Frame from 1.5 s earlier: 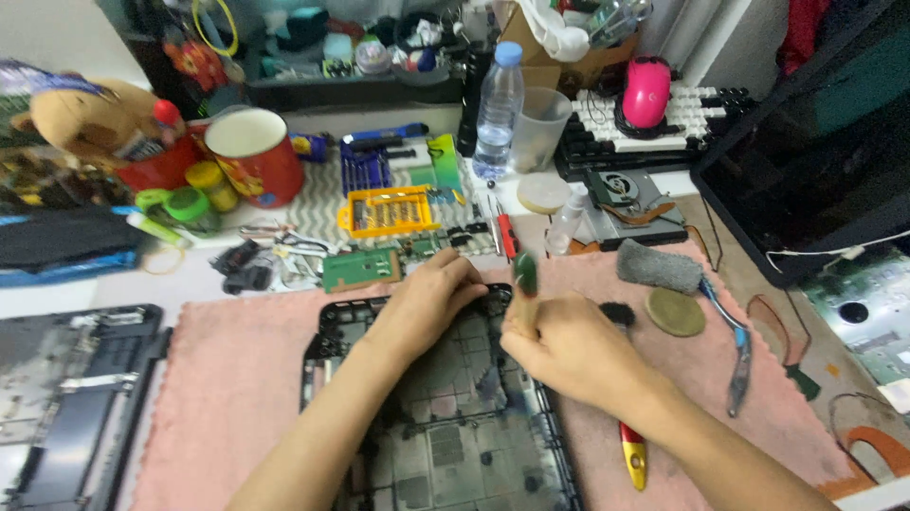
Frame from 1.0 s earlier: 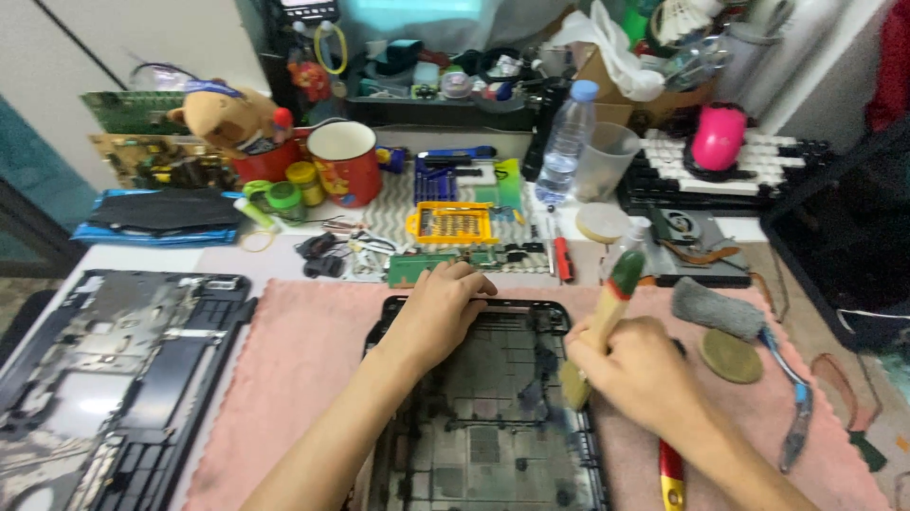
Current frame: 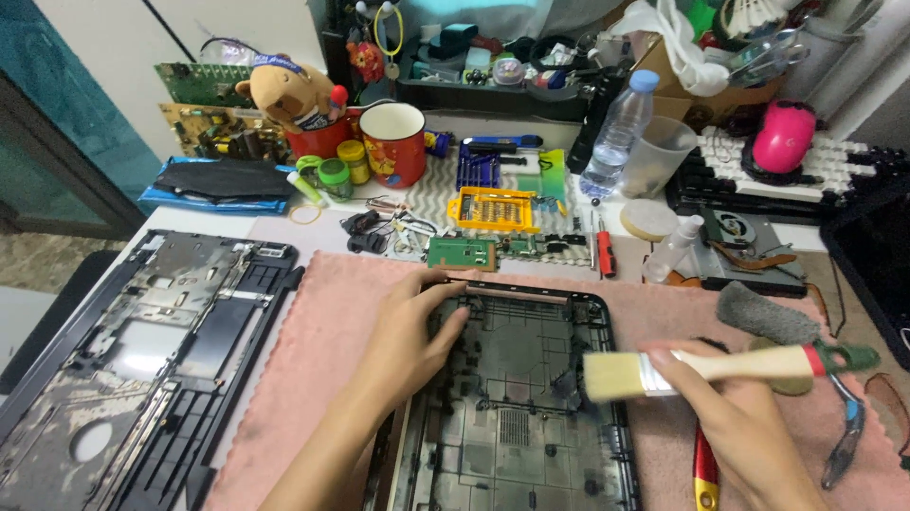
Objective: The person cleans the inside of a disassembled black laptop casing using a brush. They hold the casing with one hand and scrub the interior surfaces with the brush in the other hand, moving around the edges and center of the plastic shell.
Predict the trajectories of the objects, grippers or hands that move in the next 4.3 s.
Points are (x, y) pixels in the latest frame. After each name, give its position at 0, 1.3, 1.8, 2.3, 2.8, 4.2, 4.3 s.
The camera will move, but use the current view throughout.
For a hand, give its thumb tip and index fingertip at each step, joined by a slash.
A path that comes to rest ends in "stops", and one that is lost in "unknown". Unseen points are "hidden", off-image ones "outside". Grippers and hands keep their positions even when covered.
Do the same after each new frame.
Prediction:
wooden paintbrush with green and red handle tip: (725, 368) (690, 281) (626, 297) (640, 294) (632, 287) (646, 313) (682, 302)
black laptop bottom casing: (505, 419) (516, 395) (510, 379) (514, 382) (510, 391) (518, 345) (518, 346)
left hand: (465, 312)/(468, 282) (439, 366)/(430, 311) (434, 366)/(427, 313) (437, 371)/(416, 317) (430, 371)/(399, 315) (465, 309)/(474, 295) (466, 316)/(476, 297)
right hand: (657, 356)/(636, 352) (625, 282)/(620, 281) (602, 312)/(613, 343) (602, 316)/(616, 345) (594, 310)/(590, 325) (602, 326)/(600, 344) (605, 305)/(600, 331)

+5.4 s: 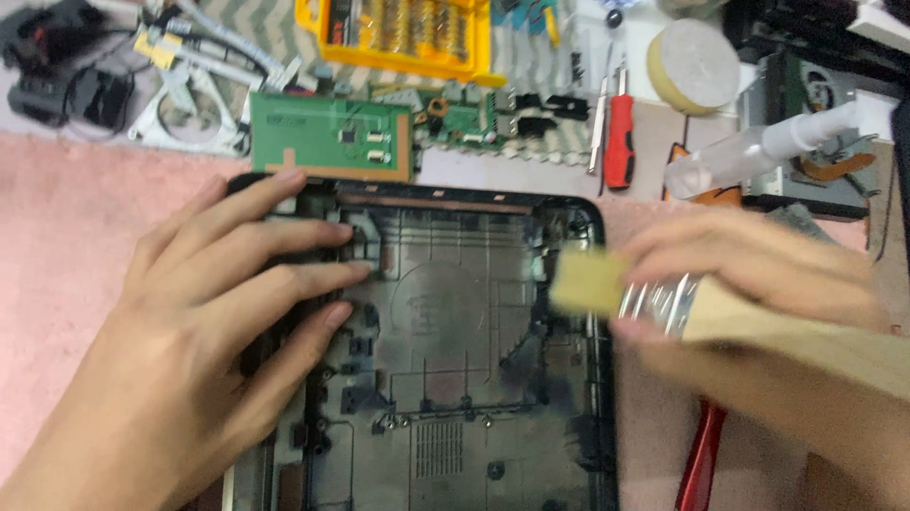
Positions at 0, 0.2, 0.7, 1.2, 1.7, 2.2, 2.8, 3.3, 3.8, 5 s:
wooden paintbrush with green and red handle tip: (761, 326) (734, 371) (636, 452) (620, 437) (664, 417) (641, 437) (662, 418) (820, 296) (765, 257) (809, 238)
black laptop bottom casing: (434, 376) (423, 382) (402, 403) (406, 401) (414, 399) (419, 395) (419, 394) (423, 395) (428, 392) (424, 402)
right hand: (615, 322)/(621, 303) (620, 352)/(606, 288) (581, 416)/(600, 356) (578, 386)/(586, 349) (606, 375)/(605, 336) (596, 371)/(585, 346) (591, 372)/(594, 327) (675, 292)/(700, 244) (617, 286)/(609, 264) (692, 240)/(677, 235)

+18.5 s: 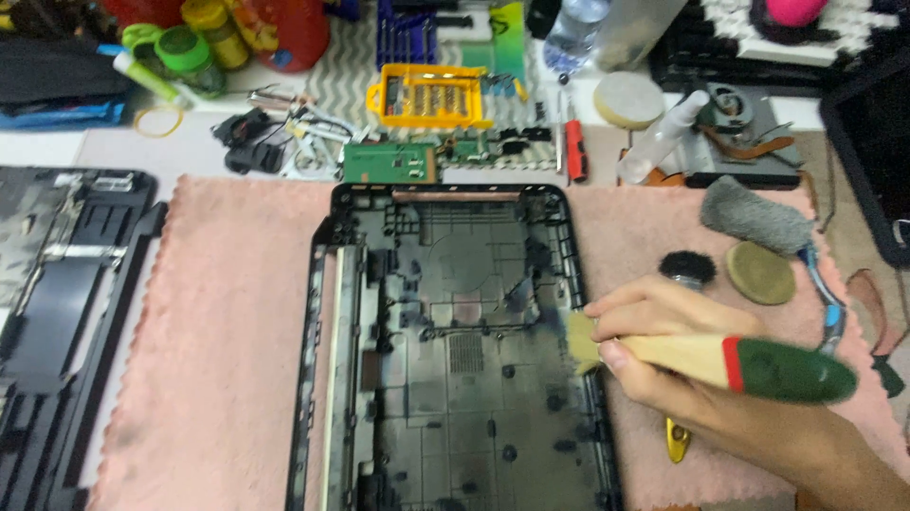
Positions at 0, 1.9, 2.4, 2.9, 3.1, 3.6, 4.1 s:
wooden paintbrush with green and red handle tip: (697, 359) (741, 443) (731, 473) outside outside outside (803, 443)
black laptop bottom casing: (458, 355) (458, 355) (456, 349) (432, 435) (428, 463) (417, 465) (417, 489)
right hand: (607, 352)/(590, 349) (640, 432)/(624, 433) (635, 470)/(628, 477) outside outside outside (742, 434)/(703, 429)

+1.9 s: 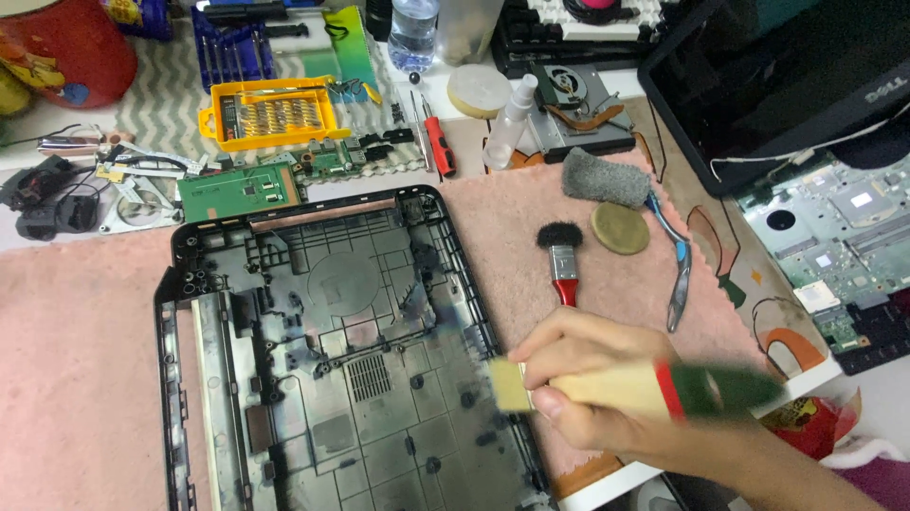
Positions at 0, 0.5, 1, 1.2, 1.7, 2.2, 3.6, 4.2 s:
wooden paintbrush with green and red handle tip: (626, 389) (626, 417) (610, 473) (629, 474) (661, 504) (675, 372) (666, 347) (635, 320)
black laptop bottom casing: (355, 369) (353, 376) (304, 493) outside outside outside (263, 338) (217, 344)
right hand: (542, 406)/(531, 410) (549, 442)/(546, 450) (553, 485)/(554, 497) (558, 502)/(568, 507) outside (629, 378)/(600, 383) (565, 326)/(534, 302) (557, 327)/(530, 311)

